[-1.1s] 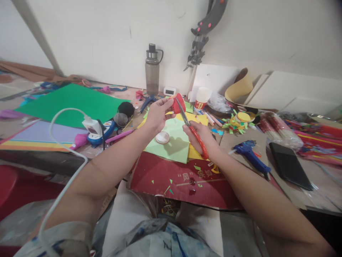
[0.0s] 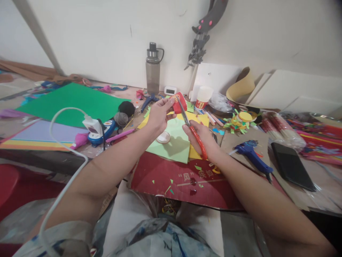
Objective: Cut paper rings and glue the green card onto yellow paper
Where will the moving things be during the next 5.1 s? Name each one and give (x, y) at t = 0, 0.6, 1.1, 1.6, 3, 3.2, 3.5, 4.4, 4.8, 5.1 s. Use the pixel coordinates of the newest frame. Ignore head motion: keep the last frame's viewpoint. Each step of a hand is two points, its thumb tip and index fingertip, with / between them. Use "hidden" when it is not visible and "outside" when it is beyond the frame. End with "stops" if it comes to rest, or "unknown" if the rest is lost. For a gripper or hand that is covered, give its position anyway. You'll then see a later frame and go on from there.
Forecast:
wide red paper cup ring: (179, 104) (178, 101) (179, 102) (176, 100) (177, 102) (177, 101) (176, 101) (177, 102) (176, 106) (174, 110)

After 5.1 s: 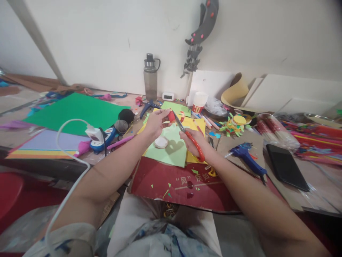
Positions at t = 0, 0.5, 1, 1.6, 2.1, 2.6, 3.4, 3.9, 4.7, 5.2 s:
red-handled scissors: (185, 132) (196, 122) (203, 116) (201, 117) (204, 117) (209, 113) (195, 124) (193, 125) (186, 129) (187, 129)
wide red paper cup ring: (171, 116) (171, 112) (181, 117) (182, 120) (187, 123) (183, 115) (185, 128) (170, 115) (168, 113) (166, 114)
left hand: (172, 109)/(169, 112) (170, 105)/(168, 109) (178, 111)/(175, 118) (179, 112)/(179, 117) (191, 130)/(187, 127) (182, 113)/(177, 116) (181, 121)/(183, 121) (177, 106)/(168, 110) (179, 108)/(169, 114) (178, 110)/(170, 112)
right hand: (175, 132)/(185, 140) (186, 128)/(189, 121) (190, 117)/(195, 115) (187, 125)/(189, 115) (190, 120)/(193, 117) (196, 114)/(201, 114) (185, 127)/(187, 124) (185, 126)/(188, 124) (187, 133)/(184, 126) (189, 133)/(185, 125)

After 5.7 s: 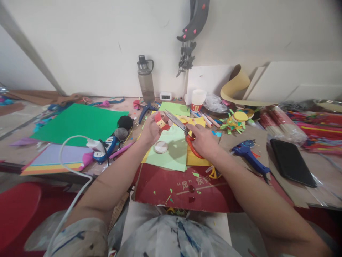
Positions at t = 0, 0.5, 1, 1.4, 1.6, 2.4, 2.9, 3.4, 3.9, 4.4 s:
left hand: (173, 118)/(167, 119) (169, 114)/(164, 116) (169, 113)/(165, 118) (170, 118)/(166, 116) (170, 117)/(166, 117) (171, 114)/(164, 117) (169, 117)/(163, 114) (171, 119)/(165, 118) (171, 116)/(165, 118) (168, 111)/(162, 113)

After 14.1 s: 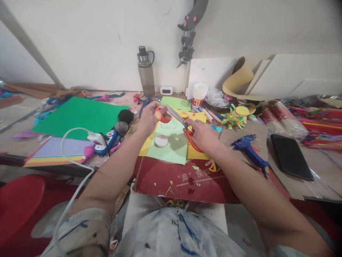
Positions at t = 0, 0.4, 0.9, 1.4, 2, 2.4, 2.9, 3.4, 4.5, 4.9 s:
red-handled scissors: (186, 126) (186, 125) (185, 125) (186, 125) (186, 125) (186, 125) (186, 126) (196, 120) (203, 115) (204, 113)
wide red paper cup ring: (163, 115) (164, 116) (160, 113) (164, 116) (165, 118) (164, 118) (161, 114) (166, 115) (183, 115) (186, 119)
left hand: (170, 105)/(163, 110) (173, 108)/(164, 112) (168, 102)/(161, 108) (173, 108)/(164, 113) (173, 106)/(166, 112) (174, 106)/(166, 113) (171, 109)/(164, 113) (174, 115)/(168, 116) (181, 122)/(177, 121) (183, 128)/(182, 129)
right hand: (186, 129)/(185, 124) (190, 130)/(186, 125) (187, 130)/(185, 125) (191, 130)/(186, 124) (188, 131)/(186, 124) (190, 130)/(186, 125) (188, 130)/(185, 125) (185, 120)/(190, 122) (190, 116)/(193, 115) (189, 119)/(196, 112)

